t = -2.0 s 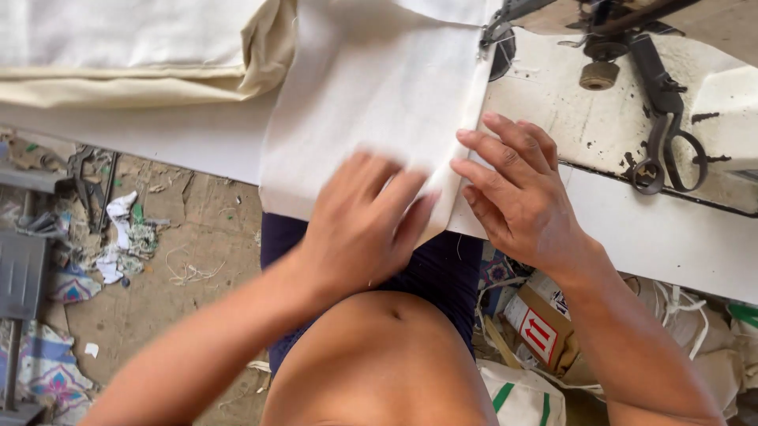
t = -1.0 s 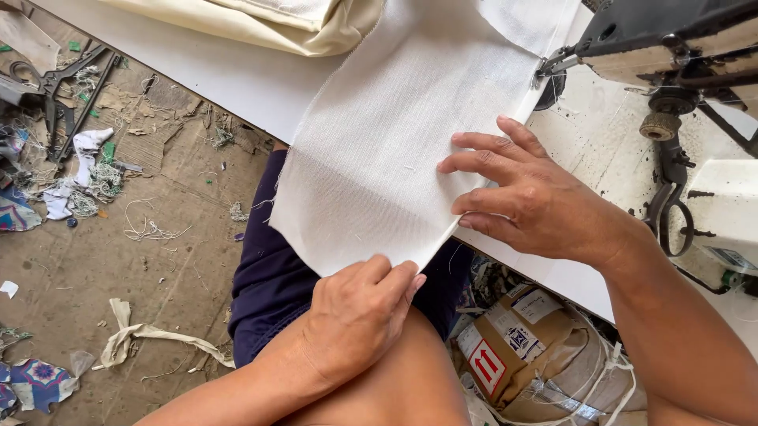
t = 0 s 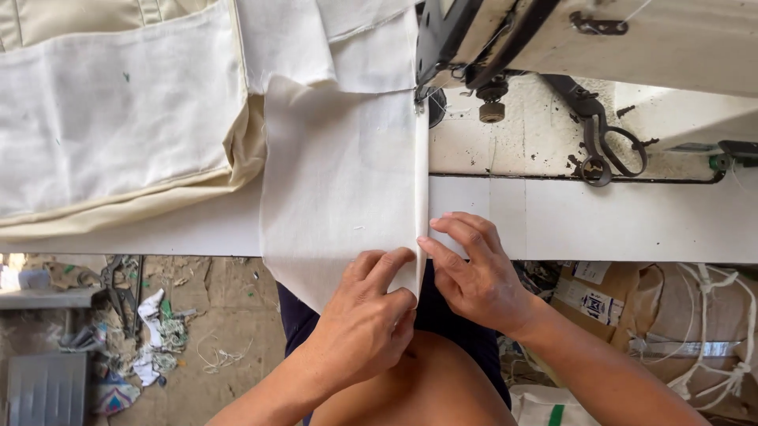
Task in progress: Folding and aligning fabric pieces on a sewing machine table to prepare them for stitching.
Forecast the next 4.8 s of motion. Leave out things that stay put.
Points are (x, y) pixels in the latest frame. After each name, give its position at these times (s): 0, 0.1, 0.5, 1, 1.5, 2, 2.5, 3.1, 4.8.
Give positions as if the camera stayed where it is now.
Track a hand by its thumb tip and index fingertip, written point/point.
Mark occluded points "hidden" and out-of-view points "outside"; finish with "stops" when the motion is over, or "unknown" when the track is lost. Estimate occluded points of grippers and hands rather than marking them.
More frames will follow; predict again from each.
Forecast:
white fabric panel: (346, 201) (347, 210) (343, 212) (344, 205) (348, 217) (353, 221) (357, 221) (354, 211) (352, 106)
left hand: (405, 308)/(397, 316) (402, 307)/(392, 320) (414, 322)/(405, 328) (412, 311)/(405, 317) (416, 282)/(400, 286) (400, 186)/(417, 154) (399, 184)/(421, 158) (399, 255)/(415, 231) (349, 101)/(382, 93)
right hand: (439, 259)/(420, 243) (437, 246)/(425, 225) (431, 168)/(409, 162) (441, 262)/(424, 251) (426, 283)/(413, 273) (428, 295)/(412, 282) (426, 304)/(416, 291) (432, 306)/(414, 298) (423, 158)/(409, 153)

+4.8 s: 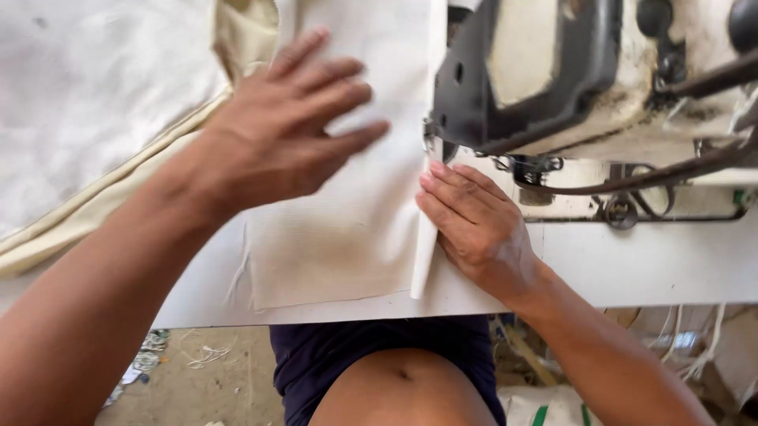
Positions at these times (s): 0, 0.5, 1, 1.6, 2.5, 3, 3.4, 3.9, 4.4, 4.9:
white fabric panel: (349, 148) (382, 142) (378, 155) (337, 155) (342, 162) (351, 165) (355, 160) (352, 91) (358, 65) (361, 49)
stack of cream bags with white pockets: (95, 95) (86, 113) (78, 131) stops
right hand: (435, 214)/(419, 205) (426, 204)/(414, 199) (415, 219)/(412, 208) (431, 259)/(406, 256) (420, 333)/(414, 275) (416, 355)/(427, 291) (415, 346)/(430, 292) (412, 273)/(427, 207) (430, 221)/(443, 157) (434, 218)/(447, 170)

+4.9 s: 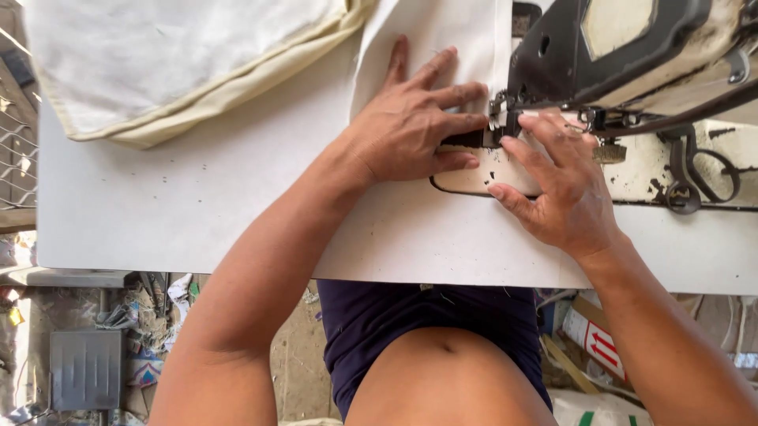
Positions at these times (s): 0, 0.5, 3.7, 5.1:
white fabric panel: (432, 35) (433, 95) stops
white fabric panel: hidden hidden outside (370, 216)
stack of cream bags with white pockets: (178, 53) outside hidden (200, 188)
left hand: (481, 162)/(491, 116) (252, 8)/outside unknown
right hand: (492, 186)/(506, 143) (499, 178)/(513, 141) outside (542, 249)/(536, 240)

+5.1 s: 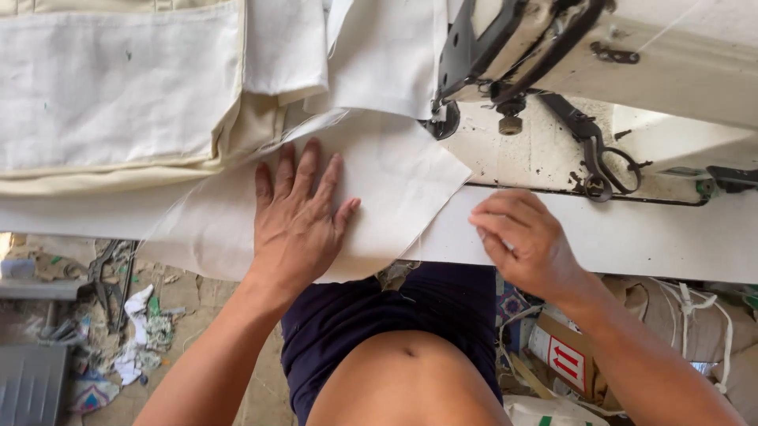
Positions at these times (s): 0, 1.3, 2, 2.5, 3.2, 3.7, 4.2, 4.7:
white fabric panel: (326, 195) (319, 194) (308, 196) (307, 195) (310, 211) (376, 218) (405, 181) (385, 182)
left hand: (355, 199)/(336, 151) (369, 208)/(372, 155) (389, 264)/(395, 257) (344, 263)/(366, 244) (258, 301)/(278, 287) (296, 259)/(300, 249) (345, 145)/(343, 142) (412, 262)/(419, 233)
right hand: (474, 223)/(469, 215) (457, 280)/(458, 246) (445, 254)/(440, 242) (450, 234)/(446, 222) (458, 237)/(449, 228) (521, 247)/(517, 236) (525, 241)/(525, 230) (509, 255)/(506, 239)

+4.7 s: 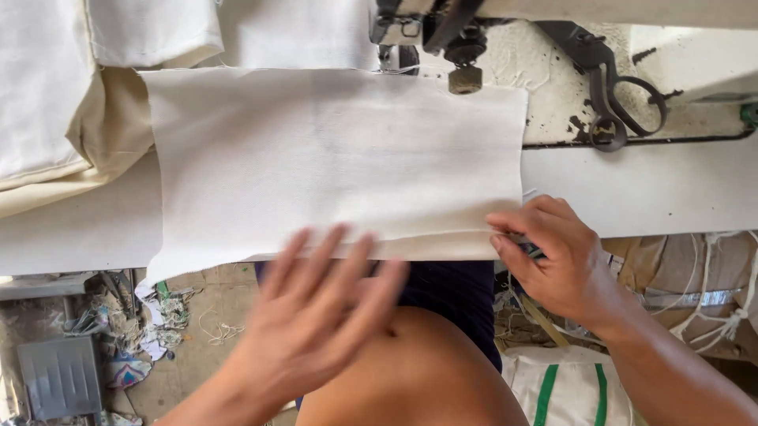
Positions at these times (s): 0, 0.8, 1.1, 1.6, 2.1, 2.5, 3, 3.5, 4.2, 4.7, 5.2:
white fabric panel: (338, 166) (324, 153) (320, 149) (324, 146) (324, 149) (325, 146) (327, 144) (328, 145) (335, 143) (340, 144) (337, 219)
left hand: (366, 277)/(369, 243) (434, 236)/(450, 210) (434, 237)/(442, 223) (434, 236)/(432, 232) (436, 236)/(430, 238) (436, 237)/(426, 241) (422, 225)/(394, 234) (420, 221)/(395, 230) (432, 218)/(460, 211) (428, 234)/(428, 232) (428, 249)/(457, 225)
right hand: (496, 238)/(491, 221) (492, 219)/(485, 215) (494, 225)/(493, 218) (493, 228)/(494, 221) (494, 229)/(494, 224) (494, 233)/(494, 226) (501, 221)/(504, 221) (495, 212)/(512, 221) (502, 211)/(522, 204) (512, 216)/(529, 212) (568, 197)/(571, 198)

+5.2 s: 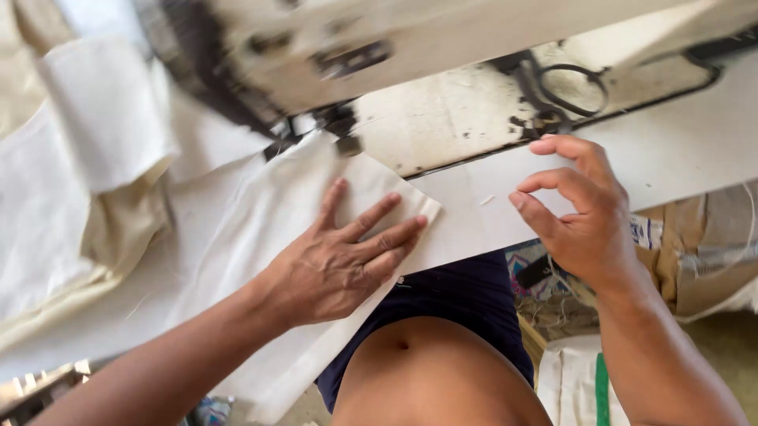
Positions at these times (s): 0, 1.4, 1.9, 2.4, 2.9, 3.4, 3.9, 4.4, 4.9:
white fabric panel: (296, 266) (263, 249) (260, 239) (262, 238) (253, 246) (239, 293) (256, 268) (264, 260) (271, 248)
left hand: (385, 274)/(412, 245) (337, 213)/(325, 164) (334, 204)/(323, 154) (325, 188)/(322, 150) (322, 314)/(313, 317) (336, 337)/(308, 316) (360, 331)/(342, 338) (366, 327)/(353, 321) (374, 332)/(369, 329)
right hand: (513, 194)/(517, 194) (335, 220)/(329, 164) (331, 215)/(323, 156) (348, 257)/(347, 214) (337, 287)/(332, 257) (294, 279)/(272, 281) (329, 279)/(318, 280) (331, 283)/(333, 270) (357, 294)/(341, 286)

